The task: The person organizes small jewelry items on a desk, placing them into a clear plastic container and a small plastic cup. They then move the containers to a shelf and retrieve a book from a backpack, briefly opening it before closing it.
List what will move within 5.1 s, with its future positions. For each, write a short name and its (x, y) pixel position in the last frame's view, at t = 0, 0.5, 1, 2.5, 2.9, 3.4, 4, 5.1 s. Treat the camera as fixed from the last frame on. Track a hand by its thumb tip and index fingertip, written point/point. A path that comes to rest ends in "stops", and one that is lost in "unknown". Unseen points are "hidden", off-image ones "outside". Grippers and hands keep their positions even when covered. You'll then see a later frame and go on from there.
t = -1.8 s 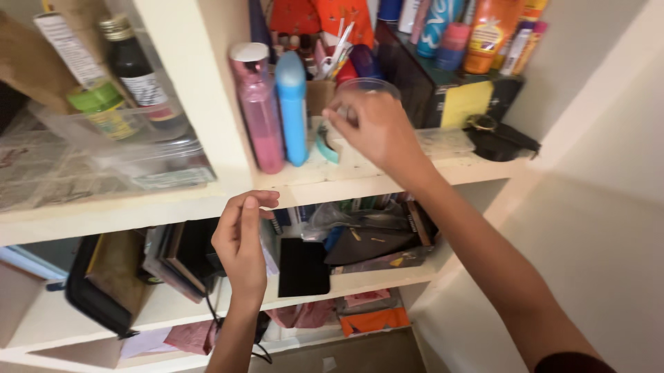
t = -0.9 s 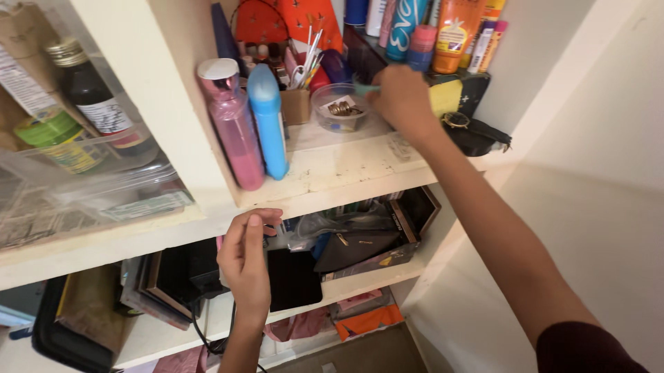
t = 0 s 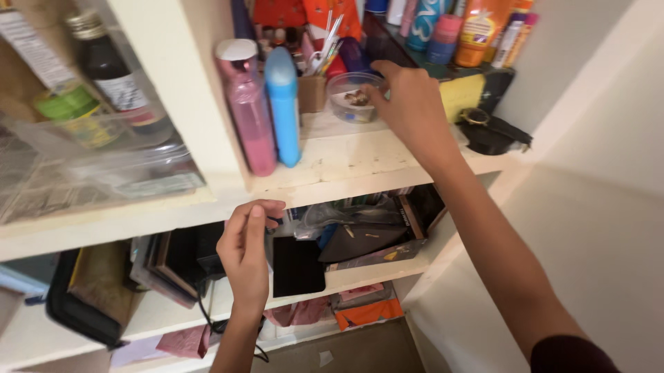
teal hair clip: (334, 95) (249, 86) hidden hidden hidden hidden hidden hidden
left hand: (258, 207)/(275, 204) outside/(28, 303) outside unknown
right hand: (364, 90)/(374, 69) (95, 249)/(84, 243) outside unknown

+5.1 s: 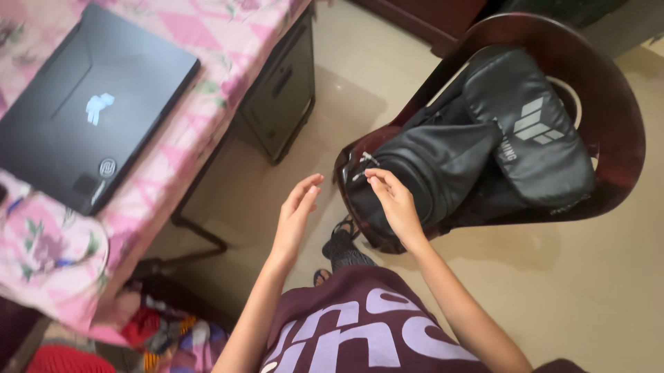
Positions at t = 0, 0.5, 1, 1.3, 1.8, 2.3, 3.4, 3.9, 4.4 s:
black backpack: (477, 150) (477, 150) (477, 150) (487, 140) (486, 132) (483, 121) (482, 130) (471, 141) (469, 142)
blue English Literature book: hidden hidden hidden hidden hidden hidden (422, 143) (422, 143) (410, 150)
left hand: (313, 191)/(320, 178) (345, 138)/(349, 136) (360, 153)/(360, 152) (384, 153)/(392, 145) (397, 136)/(392, 142) (421, 133)/(416, 124) (399, 187)/(413, 187) (368, 200)/(379, 201) (347, 218)/(362, 220)
right hand: (373, 180)/(366, 175) (393, 157)/(392, 140) (422, 147)/(418, 138) (416, 139)/(415, 131) (412, 128)/(415, 117) (424, 128)/(425, 128) (448, 204)/(449, 201) (420, 227)/(421, 225) (410, 179)/(413, 182)

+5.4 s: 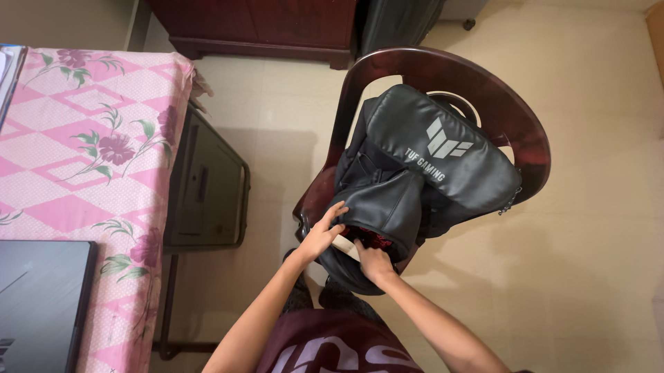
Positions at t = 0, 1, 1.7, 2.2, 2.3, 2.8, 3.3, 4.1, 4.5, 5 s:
black backpack: (415, 184) (333, 231) (333, 231) hidden hidden hidden hidden hidden hidden hidden
blue English Literature book: (348, 248) (73, 277) outside outside outside outside outside outside outside outside
round blue bookmark: hidden hidden hidden hidden hidden hidden hidden hidden (35, 153) outside
left hand: (341, 229)/(342, 204) (189, 246)/(192, 232) outside outside outside outside outside outside/(1, 173) outside/(10, 221) outside/(0, 216)
right hand: (367, 261)/(358, 239) (171, 158)/(171, 144) (22, 227)/(33, 214) (44, 177)/(22, 156) (47, 164)/(26, 148) (8, 147)/outside outside/(16, 121) (34, 93)/(57, 109) (49, 104)/(60, 97) (22, 152)/(1, 144)

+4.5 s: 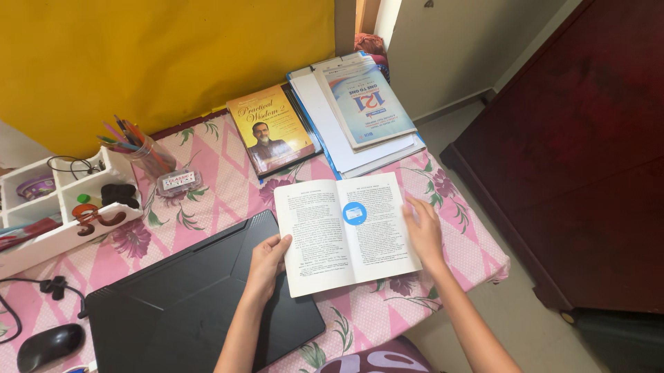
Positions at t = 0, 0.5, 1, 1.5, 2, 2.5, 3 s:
blue English Literature book: (348, 233) (346, 232) (366, 224) (375, 223) (375, 219) (337, 173) (338, 121)
round blue bookmark: (355, 213) (350, 191) (346, 184) hidden hidden hidden hidden
left hand: (288, 237)/(296, 235) (290, 236)/(300, 234) (302, 221)/(324, 226) (368, 247)/(354, 215) (364, 205)/(353, 200) (310, 152)/(312, 152) (256, 127)/(227, 130)
right hand: (405, 208)/(408, 198) (353, 210)/(349, 192) (364, 180)/(360, 167) (391, 221)/(406, 201) (391, 221)/(406, 204) (369, 184)/(359, 174) (361, 133)/(357, 127)

